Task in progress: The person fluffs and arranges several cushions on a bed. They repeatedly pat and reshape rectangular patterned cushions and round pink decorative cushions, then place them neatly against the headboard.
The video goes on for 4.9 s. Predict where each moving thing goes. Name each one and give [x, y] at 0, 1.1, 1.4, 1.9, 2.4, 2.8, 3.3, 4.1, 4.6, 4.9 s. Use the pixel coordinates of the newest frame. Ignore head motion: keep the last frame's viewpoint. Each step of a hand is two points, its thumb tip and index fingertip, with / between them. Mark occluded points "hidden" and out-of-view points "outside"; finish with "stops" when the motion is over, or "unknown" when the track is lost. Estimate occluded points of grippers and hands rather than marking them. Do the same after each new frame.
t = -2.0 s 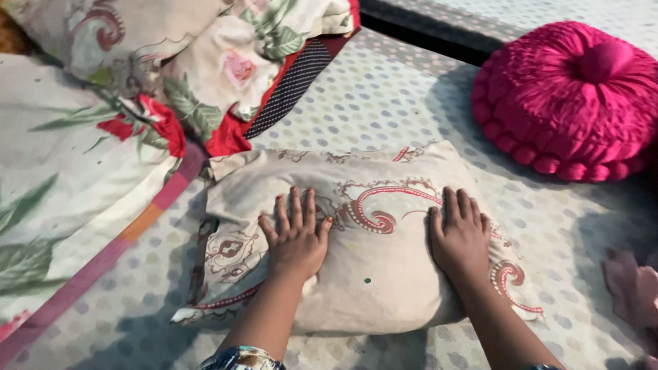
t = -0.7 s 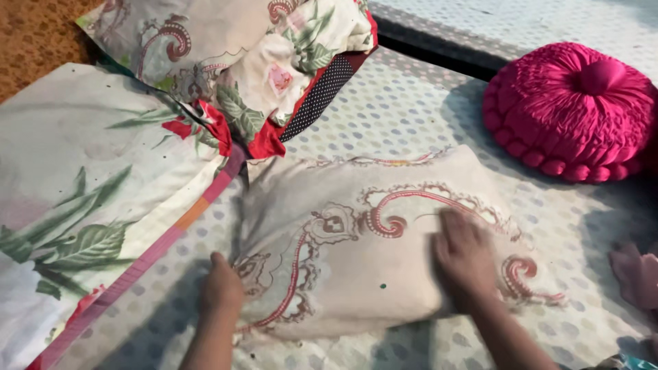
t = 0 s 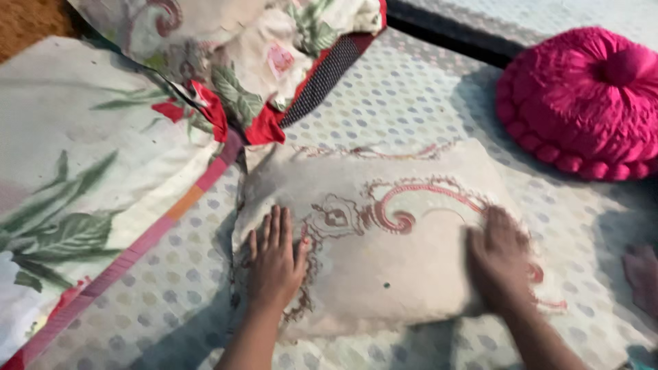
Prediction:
beige paisley cushion: [382, 242] [385, 241] [379, 243] [371, 240] [385, 83] [369, 231] [374, 214] [375, 214] [376, 220] [376, 220]
left hand: [304, 243]/[282, 209] [289, 210]/[274, 206] [293, 174]/[258, 172] [276, 164]/[262, 172] [181, 168]/[155, 134] [271, 238]/[251, 228] [262, 216]/[245, 207] [237, 221]/[229, 218] [324, 226]/[311, 192] [320, 233]/[309, 198]
right hand: [470, 231]/[494, 207] [473, 174]/[490, 183] [454, 169]/[489, 172] [457, 171]/[473, 169] [638, 97]/[649, 36] [448, 224]/[426, 216] [392, 202]/[398, 173] [435, 230]/[452, 201] [372, 216]/[376, 185] [480, 196]/[487, 187]

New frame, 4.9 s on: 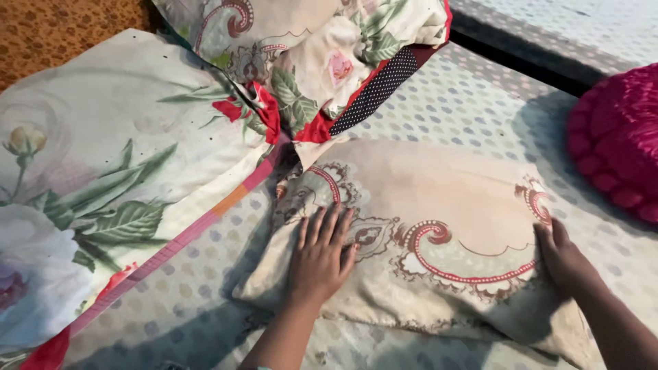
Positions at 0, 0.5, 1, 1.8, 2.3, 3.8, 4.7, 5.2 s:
beige paisley cushion: [416, 238] [422, 242] [414, 239] [414, 239] [413, 227] [429, 189] hidden outside
left hand: [355, 245]/[348, 207] [287, 283]/[250, 245] [243, 274]/[239, 273] [317, 209]/[303, 178] [335, 174]/[316, 150] outside unknown
right hand: [539, 227]/[548, 217] [583, 331]/[580, 336] [597, 306]/[604, 290] [430, 201]/[432, 173] [499, 180]/[509, 163] outside outside [159, 83]/[176, 54]

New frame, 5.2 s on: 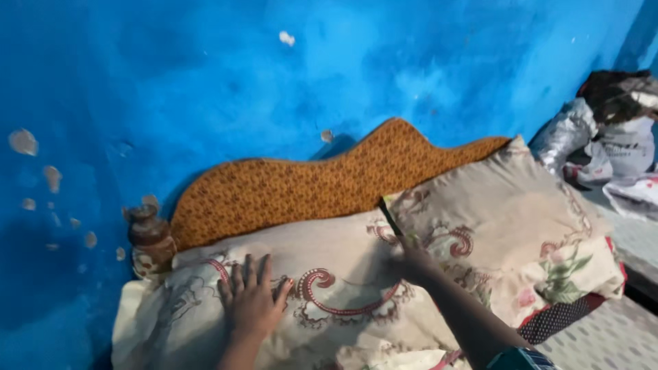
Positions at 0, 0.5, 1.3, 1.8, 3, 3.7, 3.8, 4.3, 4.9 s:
beige paisley cushion: [303, 288] [310, 265] [324, 281] [308, 277] [298, 286] stops
beige paisley cushion with green insert: [493, 216] [493, 216] [493, 216] [493, 216] [493, 216] [491, 227] [500, 229] outside outside
left hand: [291, 279]/[267, 251] [289, 259]/[267, 233] [225, 244]/[216, 243] [366, 276]/[352, 239] [368, 282]/[356, 246] [365, 283]/[354, 247] [365, 282]/[354, 247] [420, 310]/[400, 296] [473, 298]/[466, 296]
right hand: [389, 264]/[401, 244] [397, 183]/[414, 184] [434, 283]/[425, 265] [449, 277]/[463, 274] [450, 274]/[446, 277] [464, 298]/[461, 313] [468, 286]/[463, 298] outside/[644, 277] outside

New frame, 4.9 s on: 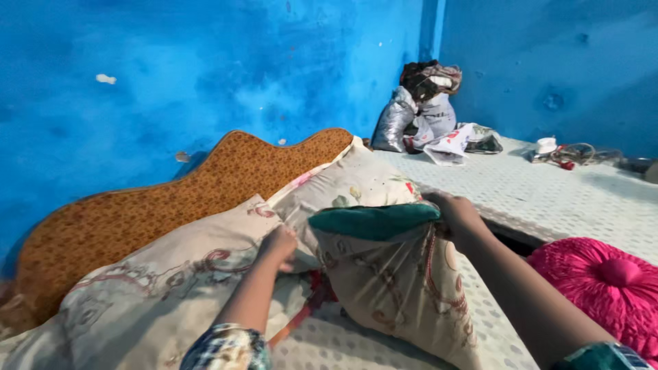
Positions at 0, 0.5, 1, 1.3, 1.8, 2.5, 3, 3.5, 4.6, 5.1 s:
beige paisley cushion with green insert: [396, 277] [395, 294] [391, 357] [417, 363] [399, 367] [408, 301] [417, 278] [376, 235] [429, 330] [411, 311]
left hand: [298, 237]/[299, 239] [292, 277]/[294, 283] [306, 305]/[310, 304] [334, 277]/[344, 272] [356, 281]/[350, 275] [309, 209]/[312, 206] [295, 195]/[297, 195] [282, 159]/[283, 155] [337, 340]/[339, 356] [309, 309]/[307, 316]
right hand: [431, 198]/[425, 203] [421, 211]/[415, 215] [375, 331]/[380, 321] [357, 360]/[361, 346] [374, 294]/[385, 273] [488, 292]/[487, 271] [509, 208]/[497, 215] [471, 156]/[455, 157] [406, 302]/[405, 278] [329, 355]/[324, 331]

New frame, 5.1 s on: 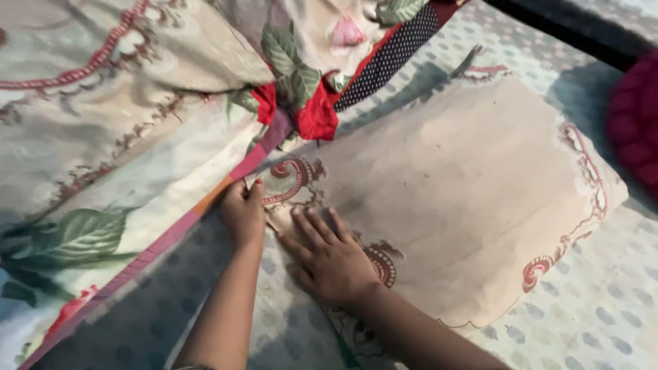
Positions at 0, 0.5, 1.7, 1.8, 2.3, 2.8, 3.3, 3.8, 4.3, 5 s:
beige paisley cushion with green insert: [442, 200] [437, 204] [436, 206] [430, 206] [438, 212] [425, 207] [423, 208] [436, 226] [433, 214] [428, 215]
left hand: [259, 177]/[257, 185] [253, 181]/[252, 184] [267, 170]/[266, 180] [258, 167]/[258, 181] [241, 169]/[240, 184] [241, 173]/[240, 185] [270, 198]/[267, 189] [310, 239]/[316, 238] [301, 234]/[294, 220] [348, 318]/[391, 301]
right hand: [287, 265]/[279, 226] [497, 151]/[506, 123] [456, 140]/[478, 101] [498, 100]/[548, 49] [315, 218]/[319, 146] [339, 264]/[341, 222] [383, 329]/[358, 280] [395, 355]/[401, 317] [408, 324]/[388, 291] [430, 347]/[440, 326]

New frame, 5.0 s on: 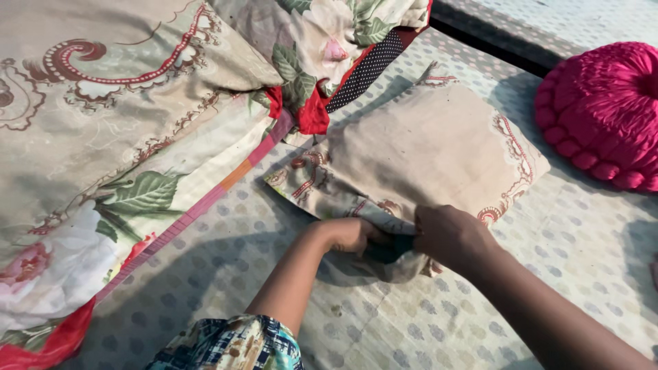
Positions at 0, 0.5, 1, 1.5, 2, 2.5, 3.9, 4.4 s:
beige paisley cushion with green insert: [411, 170] [416, 167] [411, 191] [414, 192] [410, 190] [413, 198] [413, 186] [414, 199]
left hand: [356, 255]/[389, 243] [402, 262]/[414, 268] [295, 200]/[301, 205] [301, 194]/[291, 196] [299, 173]/[280, 160] [295, 185]/[293, 173] [356, 210]/[345, 174] [350, 220]/[299, 221]
right hand: [420, 244]/[426, 232] [395, 258]/[400, 260] [380, 242]/[376, 235] [336, 285]/[328, 251] [363, 186]/[365, 153] [477, 155]/[501, 143] [492, 174]/[505, 152] [484, 220]/[481, 229]

